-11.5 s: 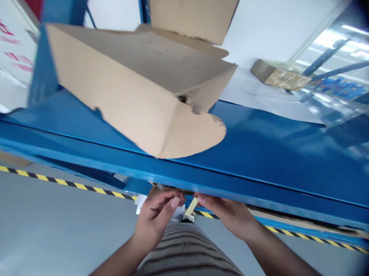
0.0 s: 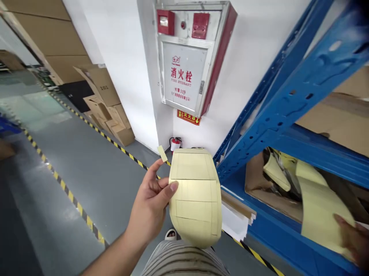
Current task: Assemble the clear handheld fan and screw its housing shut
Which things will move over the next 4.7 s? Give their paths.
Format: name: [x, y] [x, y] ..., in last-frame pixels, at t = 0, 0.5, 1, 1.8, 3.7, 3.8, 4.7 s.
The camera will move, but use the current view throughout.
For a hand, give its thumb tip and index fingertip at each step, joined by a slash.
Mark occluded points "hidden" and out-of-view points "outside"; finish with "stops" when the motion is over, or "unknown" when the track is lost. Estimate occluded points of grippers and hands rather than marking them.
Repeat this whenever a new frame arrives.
small yellow adhesive strip: [163, 154] [159, 133] [96, 133] outside outside outside outside
long yellow sheet of adhesive pads: [195, 195] [189, 154] [140, 139] [33, 113] outside outside outside
left hand: [180, 180]/[167, 163] [181, 156]/[161, 141] [106, 144]/[99, 139] outside outside outside outside

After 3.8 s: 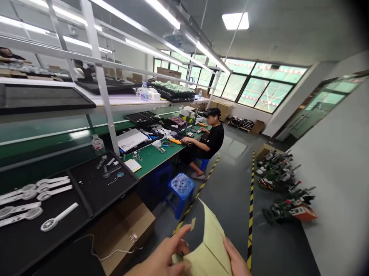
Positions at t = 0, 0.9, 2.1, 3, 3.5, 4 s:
small yellow adhesive strip: [193, 224] [158, 135] [149, 138] [152, 141] [161, 145] [161, 147]
long yellow sheet of adhesive pads: [209, 247] [177, 148] [159, 141] [143, 137] stops
left hand: [187, 271]/[190, 227] [160, 138]/[158, 138] [156, 140]/[149, 140] [154, 142]/[152, 143] [161, 146]/[161, 147] [158, 147]/[157, 145]
right hand: [223, 238]/[217, 226] [180, 135]/[182, 136] [169, 132]/[169, 128] [161, 141]/[161, 142] [161, 144]/[161, 145] [161, 145]/[161, 147]

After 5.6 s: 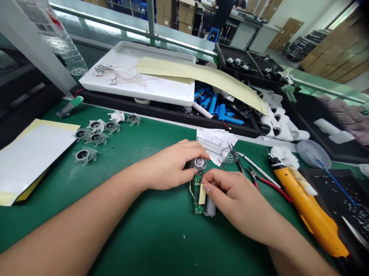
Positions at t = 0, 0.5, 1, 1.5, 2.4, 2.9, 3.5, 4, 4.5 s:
small yellow adhesive strip: [202, 194] [201, 197] [203, 195] [212, 177] [221, 176] [221, 170] [222, 162] [219, 168] [207, 160]
red-handled cutters: [266, 182] [266, 182] [266, 182] [266, 182] [266, 182] [266, 182] [266, 182] [263, 199] [268, 194]
left hand: [195, 169]/[211, 163] [196, 172]/[213, 165] [202, 169]/[210, 157] [203, 173]/[216, 160] [214, 170]/[206, 185] [216, 176]/[210, 194] [216, 156]/[208, 178] [221, 170]/[209, 193] [207, 162]/[190, 181]
right hand: [203, 183]/[207, 197] [203, 186]/[206, 198] [208, 185]/[207, 197] [217, 171]/[216, 177] [228, 176]/[226, 173] [226, 183]/[233, 190] [271, 183]/[269, 174] [264, 209]/[262, 187] [263, 216]/[243, 174]

